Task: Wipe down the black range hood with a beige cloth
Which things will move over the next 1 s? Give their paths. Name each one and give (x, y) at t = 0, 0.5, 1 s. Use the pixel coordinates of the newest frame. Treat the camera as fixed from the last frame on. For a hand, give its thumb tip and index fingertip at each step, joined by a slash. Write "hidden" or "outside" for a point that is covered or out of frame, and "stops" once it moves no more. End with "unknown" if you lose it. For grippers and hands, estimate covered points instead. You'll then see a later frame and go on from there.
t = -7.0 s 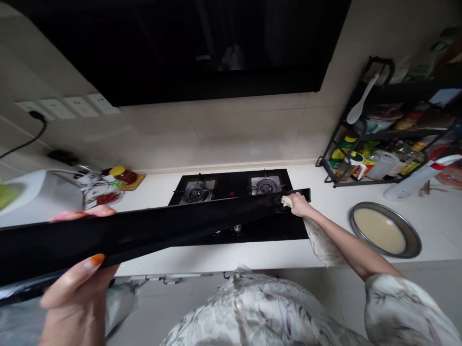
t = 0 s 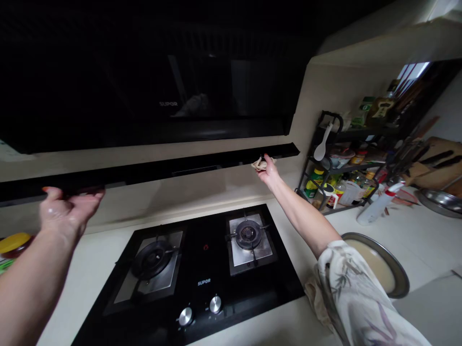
long black grease tray: (170, 168) (168, 159) (164, 155)
beige cloth: (259, 164) (256, 156) (253, 155)
right hand: (261, 152)/(263, 158) (257, 143)/(260, 149) (255, 144)/(257, 148)

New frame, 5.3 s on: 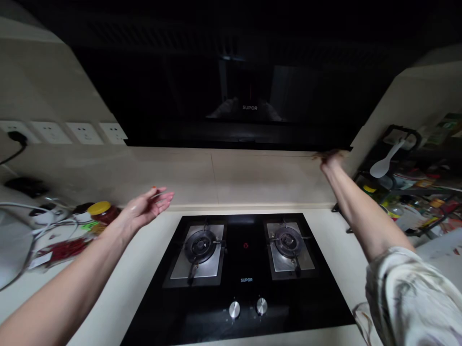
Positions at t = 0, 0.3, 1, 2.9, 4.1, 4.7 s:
beige cloth: hidden hidden (201, 137) (334, 133) (331, 131) (363, 115)
left hand: (159, 191)/(166, 189) (175, 204)/(181, 203) (165, 227)/(171, 224) (210, 155)/(197, 136) stops

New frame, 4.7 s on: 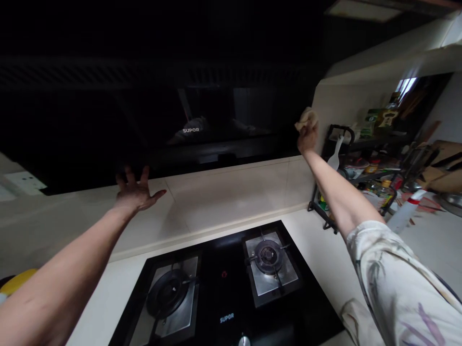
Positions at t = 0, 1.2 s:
beige cloth: (307, 119) (256, 93)
right hand: (305, 126)/(306, 120) (233, 100)/(236, 91)

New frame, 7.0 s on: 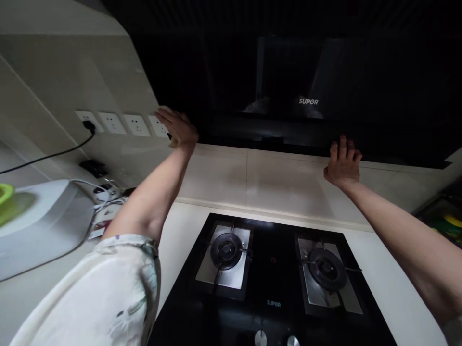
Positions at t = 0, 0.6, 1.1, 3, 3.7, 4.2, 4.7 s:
beige cloth: hidden (178, 125) (203, 130) (265, 64) (206, 58) (285, 54) (374, 49)
right hand: (327, 166)/(332, 142) (328, 167)/(334, 143) (324, 168)/(330, 142) (323, 169)/(326, 143) stops

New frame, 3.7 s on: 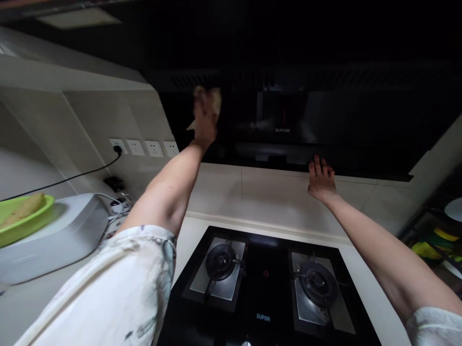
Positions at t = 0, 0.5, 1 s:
beige cloth: (206, 104) (262, 99) (325, 94)

